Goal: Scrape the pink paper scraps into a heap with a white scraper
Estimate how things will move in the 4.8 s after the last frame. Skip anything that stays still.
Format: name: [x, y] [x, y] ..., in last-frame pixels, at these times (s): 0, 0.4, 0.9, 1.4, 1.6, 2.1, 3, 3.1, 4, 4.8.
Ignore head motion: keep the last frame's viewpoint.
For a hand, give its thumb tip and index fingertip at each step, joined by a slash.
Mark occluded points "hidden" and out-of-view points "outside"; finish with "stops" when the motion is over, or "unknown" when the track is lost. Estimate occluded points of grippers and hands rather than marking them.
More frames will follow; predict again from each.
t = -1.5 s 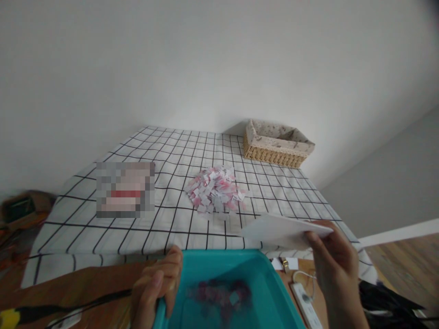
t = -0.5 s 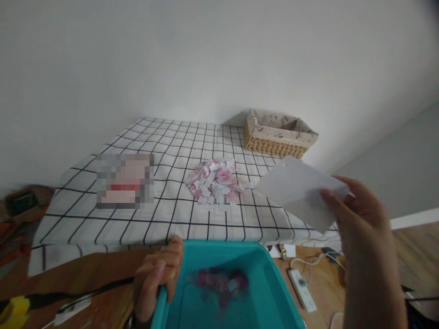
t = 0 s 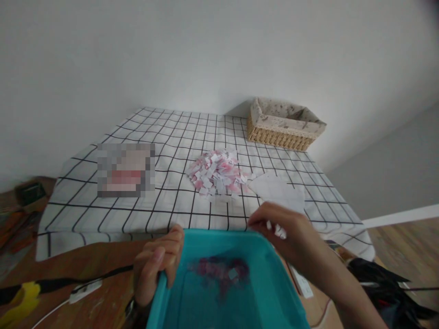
teal plastic tub: [225, 283] [224, 288] [222, 291] [222, 294] [222, 295] [222, 295] [223, 296] stops
right hand: [259, 223]/[253, 230] [237, 271]/[238, 289] [232, 276]/[235, 286] [222, 279]/[222, 282] [220, 286]/[220, 287] [218, 288]/[219, 290] [216, 291]/[215, 284] [216, 287]/[211, 290] [213, 292]/[206, 306] outside

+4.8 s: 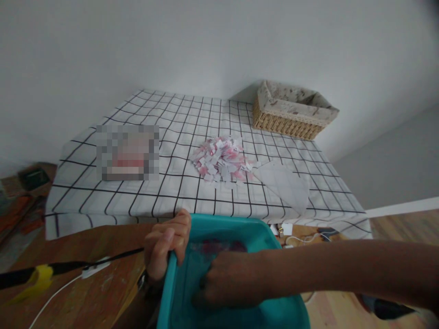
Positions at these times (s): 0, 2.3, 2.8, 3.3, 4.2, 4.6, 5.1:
white plastic scraper: [284, 185] [286, 187] [284, 182] [291, 166] [261, 168] [287, 174] [273, 201]
teal plastic tub: [229, 276] hidden [233, 237] [232, 240] [234, 242] [235, 243] [236, 245]
right hand: [211, 302]/[209, 303] [292, 183]/[293, 185] [300, 178]/[290, 181] [294, 168]/[288, 170] [281, 168]/[267, 173] [299, 176]/[293, 177] [297, 203]/[284, 204]

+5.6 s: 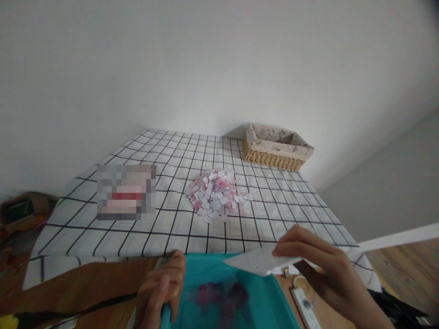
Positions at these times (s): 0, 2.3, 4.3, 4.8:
white plastic scraper: [264, 260] [264, 212] [256, 234] [282, 224]
teal plastic tub: [228, 294] [227, 284] [230, 294] [227, 284]
right hand: [290, 252]/[277, 254] [274, 213]/[265, 214] [275, 234]/[265, 237] [283, 225]/[276, 226]

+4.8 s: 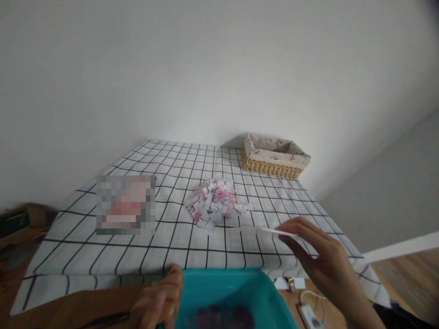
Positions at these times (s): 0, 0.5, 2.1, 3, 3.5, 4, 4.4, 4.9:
white plastic scraper: [283, 236] [251, 220] [255, 217] [285, 215] [273, 210] [275, 211] [272, 216] [275, 225]
teal plastic tub: [228, 302] [223, 294] [224, 301] [226, 291] [225, 291] [226, 293] [226, 295] [227, 297]
left hand: [162, 291]/outside [150, 288]/outside [152, 286]/outside [159, 265]/[160, 327] [160, 268]/outside [159, 267]/outside [158, 265]/outside [162, 264]/outside
right hand: [283, 236]/[276, 238] [268, 228]/[252, 224] [265, 221]/[257, 215] [300, 218]/[295, 216] [286, 214]/[279, 212] [285, 215]/[278, 213] [286, 219]/[278, 217] [289, 228]/[281, 228]

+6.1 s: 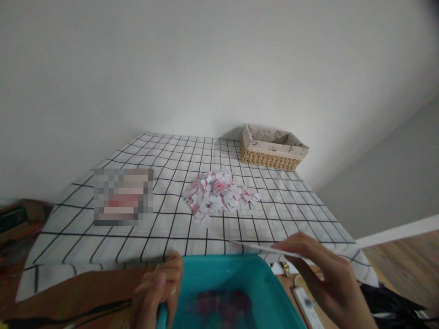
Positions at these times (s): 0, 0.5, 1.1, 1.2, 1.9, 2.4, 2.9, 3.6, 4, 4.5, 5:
white plastic scraper: [264, 248] [259, 231] [233, 219] [235, 213] [244, 209] [238, 211] [243, 216] [229, 211] [232, 213] [223, 214] [229, 215]
teal plastic tub: [228, 295] [218, 291] [215, 288] [214, 289] [217, 287] [217, 289] [218, 290] [216, 290] [217, 291] [217, 290] [218, 294]
left hand: [162, 272]/[167, 327] [154, 263]/[154, 321] [151, 257]/[154, 314] [152, 258]/[156, 315] [153, 259]/[155, 318] [151, 262]/[153, 322] [154, 259]/[157, 317] [151, 264]/[156, 321] [150, 264]/[156, 322] [152, 264]/[157, 321] [150, 277]/outside
right hand: [290, 257]/[278, 256] [274, 235]/[266, 235] [250, 219]/[243, 218] [251, 215]/[245, 214] [254, 211]/[251, 210] [253, 214]/[246, 213] [253, 221]/[246, 219] [244, 216]/[235, 216] [246, 219]/[239, 219] [240, 216]/[230, 217] [243, 220]/[235, 221]

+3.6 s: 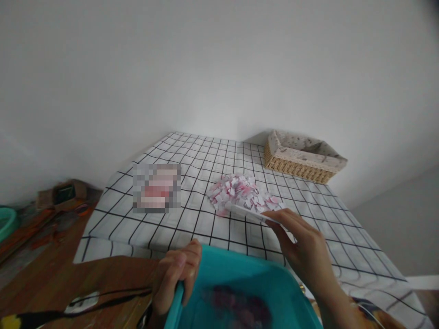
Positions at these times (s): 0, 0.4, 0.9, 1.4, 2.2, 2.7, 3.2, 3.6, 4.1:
white plastic scraper: [255, 216] [258, 218] [249, 218] [256, 220] [290, 255] [266, 206] [265, 209] [233, 207] [237, 204]
teal plastic tub: [241, 292] [242, 294] [242, 293] [243, 297] [236, 299] [243, 286] [243, 282] stops
left hand: [183, 253]/[183, 307] [182, 252]/[182, 308] [183, 253]/[184, 307] [182, 265]/[182, 323] [178, 265]/[177, 323] [183, 242]/[181, 295] stops
right hand: [271, 224]/[261, 222] [274, 227]/[266, 226] [267, 223]/[257, 222] [270, 228]/[262, 227] [301, 260]/[288, 256] [282, 214]/[272, 209] [282, 217]/[273, 213] [254, 212]/[241, 212] [259, 210]/[246, 209]

